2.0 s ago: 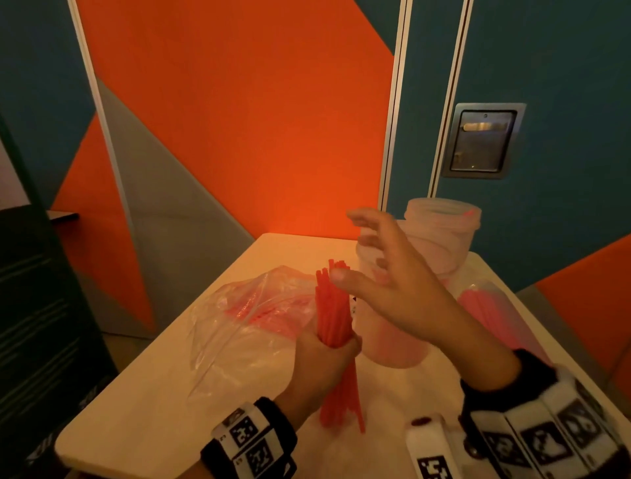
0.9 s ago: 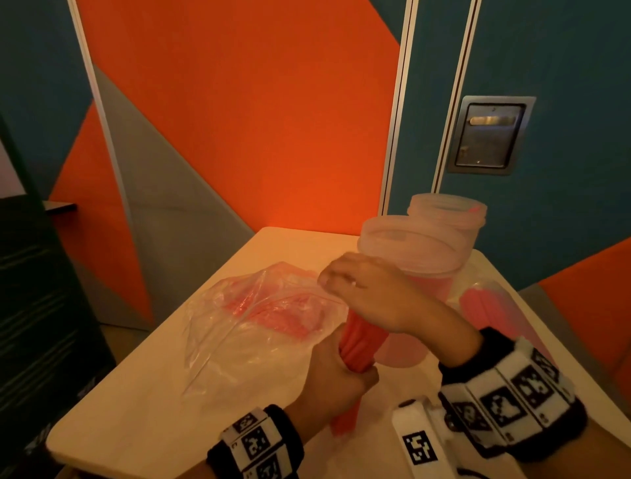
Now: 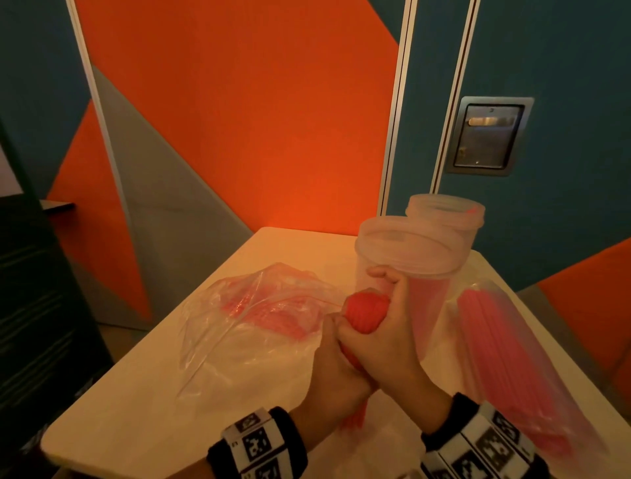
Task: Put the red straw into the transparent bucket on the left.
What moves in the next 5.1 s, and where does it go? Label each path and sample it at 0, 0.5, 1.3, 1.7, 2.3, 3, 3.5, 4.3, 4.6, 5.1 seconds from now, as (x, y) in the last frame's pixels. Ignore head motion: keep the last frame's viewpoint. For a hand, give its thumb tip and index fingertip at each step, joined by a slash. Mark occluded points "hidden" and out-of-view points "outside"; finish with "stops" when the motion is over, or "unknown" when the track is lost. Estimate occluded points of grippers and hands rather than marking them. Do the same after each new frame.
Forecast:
bunch of red straws: (360, 354) (359, 361) (519, 187) (436, 294) hidden hidden hidden hidden hidden hidden
large translucent plastic bucket: (406, 289) (406, 289) (428, 295) (445, 317) (434, 293) (441, 313) (436, 312) (435, 310) (436, 313) (424, 321)
left hand: (396, 360)/(364, 319) (386, 346)/(379, 348) (383, 248)/(379, 231) (388, 292)/(391, 249) (376, 270)/(381, 238) (392, 296)/(404, 249) (382, 293)/(396, 247) (381, 293)/(396, 245) (381, 295)/(397, 248) (363, 301)/(386, 258)
right hand: (334, 319)/(366, 280) (327, 319)/(343, 303) (517, 138)/(556, 122) (414, 270)/(421, 242) (443, 324)/(413, 251) (376, 325)/(369, 310) (390, 307)/(383, 298) (383, 279)/(379, 293) (392, 297)/(382, 290) (395, 363)/(378, 317)

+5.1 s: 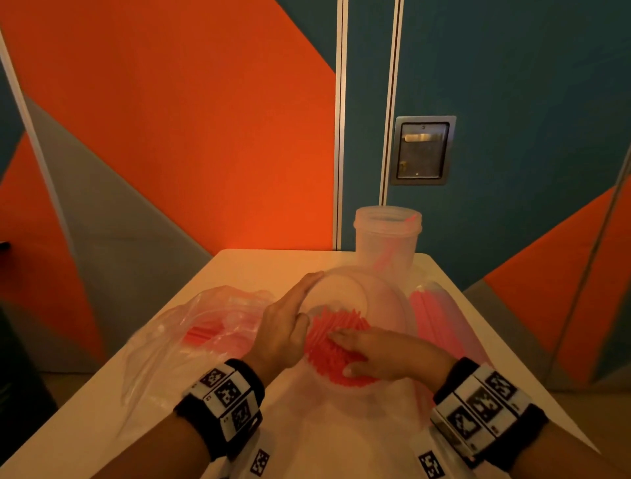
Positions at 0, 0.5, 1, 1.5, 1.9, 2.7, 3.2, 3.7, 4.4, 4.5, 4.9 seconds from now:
large translucent plastic bucket: (359, 326) (364, 311) (346, 306) (336, 302) stops
open clear plastic bag of red straws: (202, 340) (202, 340) (202, 340) (190, 336) (217, 345) (217, 367) (230, 374) (232, 374) (230, 372) (230, 366) (236, 364)
left hand: (305, 314)/(323, 271) (310, 290)/(326, 256) (307, 247)/(313, 250) (273, 303)/(281, 316) (185, 375)/(193, 332) (158, 342)/(161, 354) (143, 354)/(167, 352) (182, 371)/(149, 345) (208, 343)/(194, 320) (208, 344)/(184, 307) (206, 396)/(178, 323)
right hand: (342, 369)/(327, 327) (331, 342)/(320, 326) (358, 290)/(345, 273) (323, 300)/(311, 293) (289, 381)/(277, 371) (291, 340)/(305, 307) (301, 340)/(288, 349) (290, 356)/(291, 363) (273, 358)/(258, 377) (267, 356)/(265, 368) (313, 385)/(325, 362)

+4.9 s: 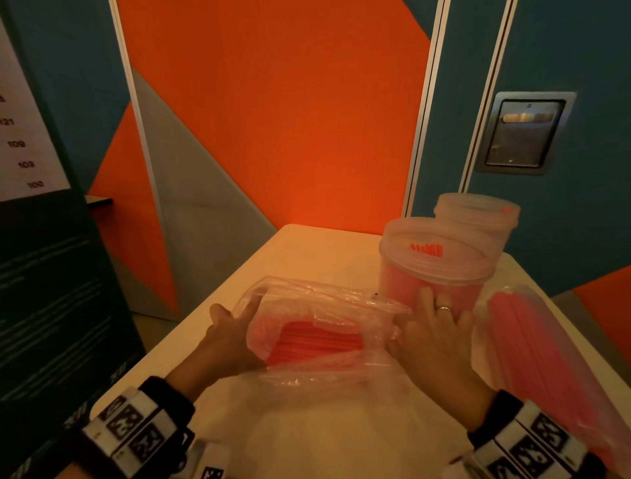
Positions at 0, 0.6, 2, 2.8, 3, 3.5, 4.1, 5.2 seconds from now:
open clear plastic bag of red straws: (320, 336) (316, 340) (333, 351) (315, 361) (322, 362) (326, 358) (328, 362) (327, 348)
bunch of red straws: hidden hidden hidden hidden hidden hidden (328, 355) (366, 308)
left hand: (283, 360)/(260, 288) (255, 335)/(267, 320) (283, 352)/(289, 348) (266, 355)/(286, 292) (276, 375)/(294, 305) (290, 373)/(266, 320) (291, 363)/(264, 313) (278, 376)/(279, 339)
right hand: (390, 371)/(405, 350) (387, 361)/(378, 337) (377, 328)/(389, 319) (358, 353)/(334, 319) (360, 363)/(335, 333) (291, 376)/(299, 352) (323, 360)/(311, 362) (333, 286)/(341, 287)

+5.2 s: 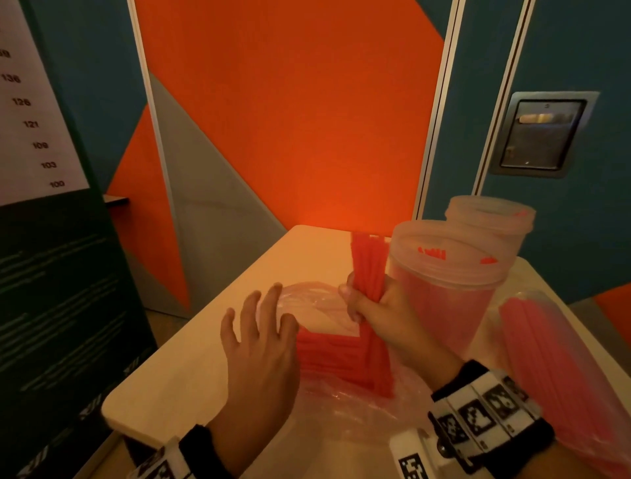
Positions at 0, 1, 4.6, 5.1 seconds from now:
bunch of red straws: (372, 311) (399, 315) hidden hidden
left hand: (283, 376)/(285, 340) (341, 346)/(351, 334) unknown
right hand: (339, 288)/(347, 289) (392, 319)/(386, 310) unknown

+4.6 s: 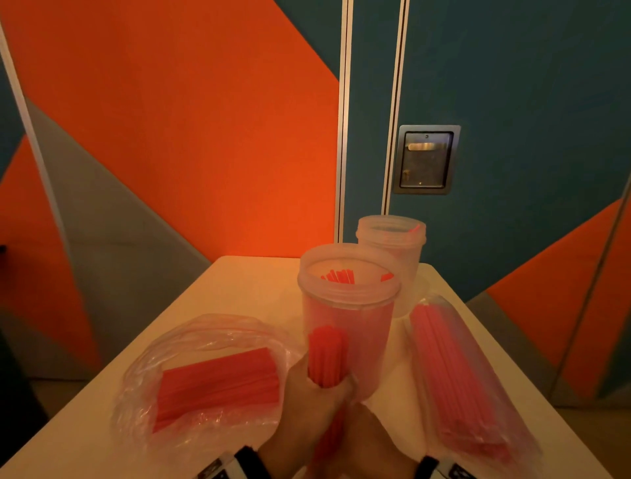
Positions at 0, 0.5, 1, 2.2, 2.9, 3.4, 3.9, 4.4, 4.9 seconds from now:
large translucent plastic bucket: (348, 321) (348, 321) (348, 321) (377, 333) (379, 332) (376, 332) (371, 331) (393, 351) (393, 357)
bunch of red straws: hidden hidden (385, 286) (357, 320) hidden hidden hidden hidden hidden

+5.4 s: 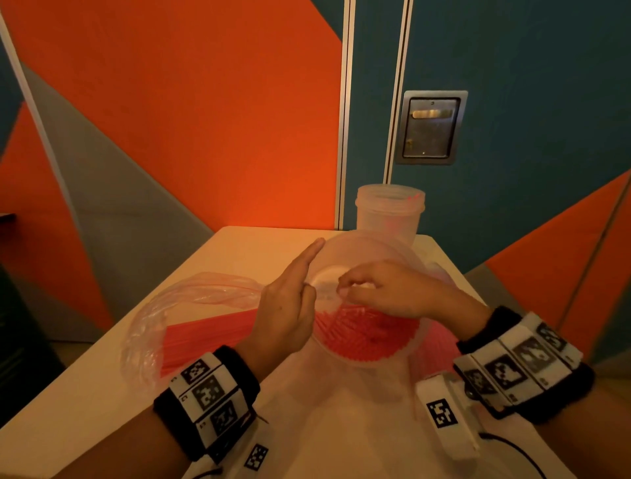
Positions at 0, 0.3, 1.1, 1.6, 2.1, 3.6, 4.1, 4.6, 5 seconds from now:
large translucent plastic bucket: (368, 299) (344, 292) (338, 283) stops
open clear plastic bag of red straws: (205, 336) (205, 336) (205, 336) (198, 355) (192, 357) (199, 363) stops
bunch of red straws: hidden hidden hidden hidden hidden (229, 305) (260, 315) (257, 294) (271, 287)
bunch of red straws: hidden hidden hidden hidden hidden hidden hidden (185, 323) (213, 310)
left hand: (310, 280)/(323, 238) (287, 230)/(290, 214) (208, 327)/(203, 348) (179, 388)/(198, 386) (167, 392)/(188, 387) (232, 376)/(246, 332) (233, 351)/(241, 337) (199, 328)/(202, 323) (230, 272)/(238, 281)
right hand: (339, 292)/(335, 294) (353, 291)/(343, 253) (247, 305)/(235, 301) (218, 346)/(213, 346) (196, 382)/(200, 354) (219, 322)/(218, 303) (248, 327)/(251, 313) (232, 298)/(231, 284) (237, 291)/(238, 276)

